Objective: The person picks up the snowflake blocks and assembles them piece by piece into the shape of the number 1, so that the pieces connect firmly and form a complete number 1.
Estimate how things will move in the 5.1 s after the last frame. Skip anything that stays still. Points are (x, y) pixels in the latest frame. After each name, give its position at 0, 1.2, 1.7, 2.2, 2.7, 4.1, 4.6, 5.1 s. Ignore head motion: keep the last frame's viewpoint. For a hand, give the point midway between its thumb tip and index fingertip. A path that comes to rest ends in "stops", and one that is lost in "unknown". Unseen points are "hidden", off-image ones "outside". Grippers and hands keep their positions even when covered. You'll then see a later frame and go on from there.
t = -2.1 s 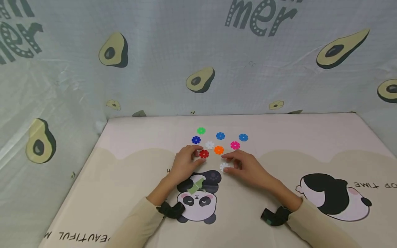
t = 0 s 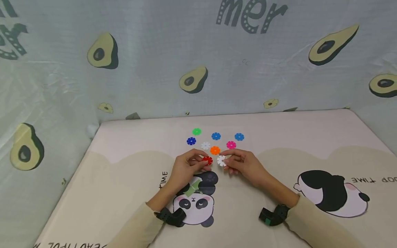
red snowflake block: (208, 161) (212, 166) (213, 167) (213, 168) (213, 168) (209, 167) stops
white snowflake block: (221, 161) (220, 165) (220, 166) (218, 168) (218, 168) (217, 165) stops
left hand: (205, 159) (209, 166) (208, 169) stops
right hand: (220, 158) (218, 163) stops

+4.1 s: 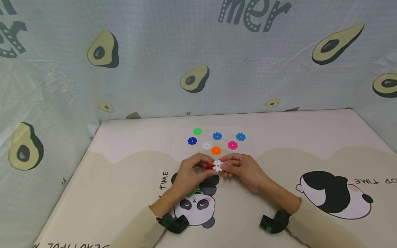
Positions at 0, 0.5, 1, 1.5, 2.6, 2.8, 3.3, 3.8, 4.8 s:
pink snowflake block: (233, 145) (233, 145) (233, 145) (233, 145) (233, 147) (233, 147) (235, 147) (236, 149) (224, 162)
right hand: (218, 163) (217, 166) (218, 164) (232, 145) (229, 146) (228, 147) (232, 145) (233, 148) (222, 162)

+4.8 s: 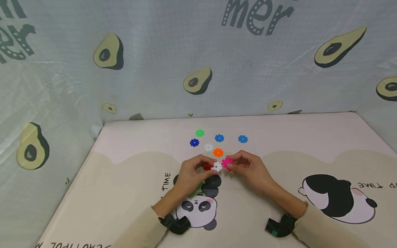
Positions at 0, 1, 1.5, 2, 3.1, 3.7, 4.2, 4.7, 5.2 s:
pink snowflake block: (227, 163) (225, 165) (224, 166) (224, 166) (223, 164) (223, 165) (221, 166) stops

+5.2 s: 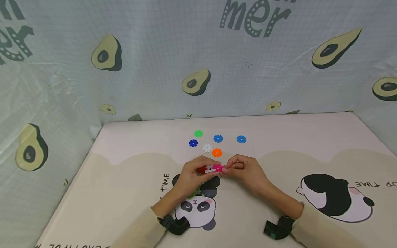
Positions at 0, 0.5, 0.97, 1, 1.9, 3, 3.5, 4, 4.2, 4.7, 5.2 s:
light blue snowflake block: (241, 139) (241, 139) (241, 139) (241, 139) (243, 139) (246, 141) (239, 149) (230, 158) (227, 161) stops
right hand: (222, 170) (229, 156) (239, 141) (239, 140) (239, 138) (243, 139) (237, 147) (228, 155) (226, 158) (224, 160) (224, 161)

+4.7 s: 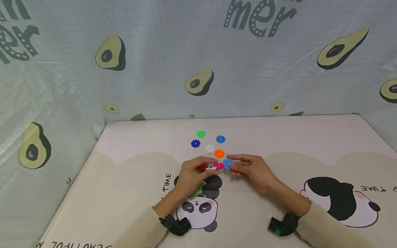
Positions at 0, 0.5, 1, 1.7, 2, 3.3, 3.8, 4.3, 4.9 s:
white snowflake block: (210, 167) (211, 169) (211, 170) (211, 171) (210, 171) (206, 171) (207, 171) (208, 171) (206, 175)
light blue snowflake block: (228, 164) (229, 165) (228, 167) (228, 168) (227, 169) (225, 170) stops
right hand: (227, 161) (227, 163) (225, 165) (224, 167) (224, 168) (222, 169) (223, 167) (223, 166) (223, 171)

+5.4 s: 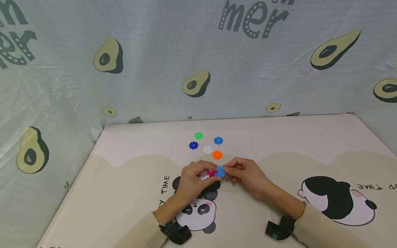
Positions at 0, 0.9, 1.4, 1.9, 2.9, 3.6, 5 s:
orange snowflake block: (217, 155) (217, 155) (217, 154) (220, 154) (228, 157) (231, 167) (229, 168)
right hand: (221, 168) (215, 151) (214, 152) (214, 154) (225, 157) (229, 166) (227, 168)

